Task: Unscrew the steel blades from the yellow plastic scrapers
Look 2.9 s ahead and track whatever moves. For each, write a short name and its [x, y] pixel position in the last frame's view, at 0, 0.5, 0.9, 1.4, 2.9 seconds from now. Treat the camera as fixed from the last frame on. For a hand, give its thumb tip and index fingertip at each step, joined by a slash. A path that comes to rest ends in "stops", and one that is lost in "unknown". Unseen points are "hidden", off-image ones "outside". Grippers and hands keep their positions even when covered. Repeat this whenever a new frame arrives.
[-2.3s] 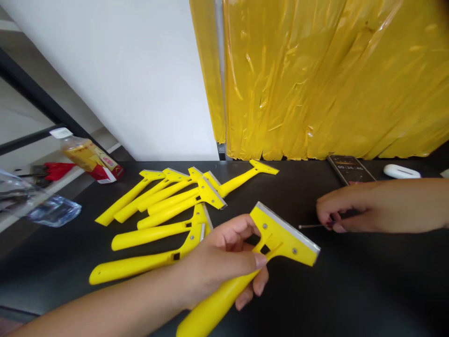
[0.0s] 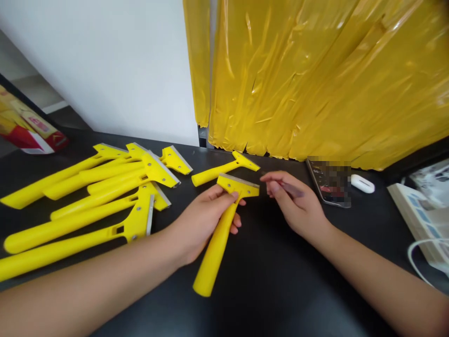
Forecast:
yellow plastic scraper: [223, 225] [224, 212] [219, 218] [226, 206] [221, 212]
small screwdriver with dark handle: [282, 185] [282, 175] [285, 180] [287, 188] [281, 193]
steel scraper blade: [239, 180] [239, 170] [239, 173] stops
left hand: [240, 193]/[241, 194] [242, 192]/[245, 196] [240, 195]/[233, 206] stops
right hand: [269, 184]/[261, 181] [279, 169]/[281, 175] [283, 173]/[277, 181] [283, 186]/[289, 186] [280, 197]/[281, 196]

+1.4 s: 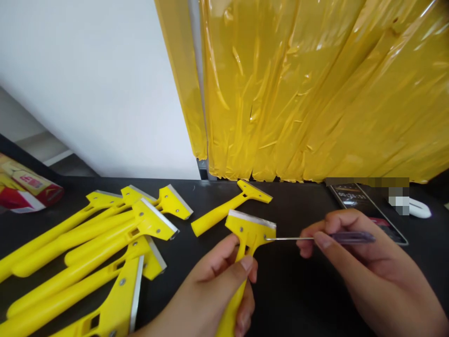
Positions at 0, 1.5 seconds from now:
yellow plastic scraper: [240, 271] [235, 285]
small screwdriver with dark handle: [323, 239] [313, 241]
right hand: [317, 237]/[324, 234] [314, 250]/[313, 244]

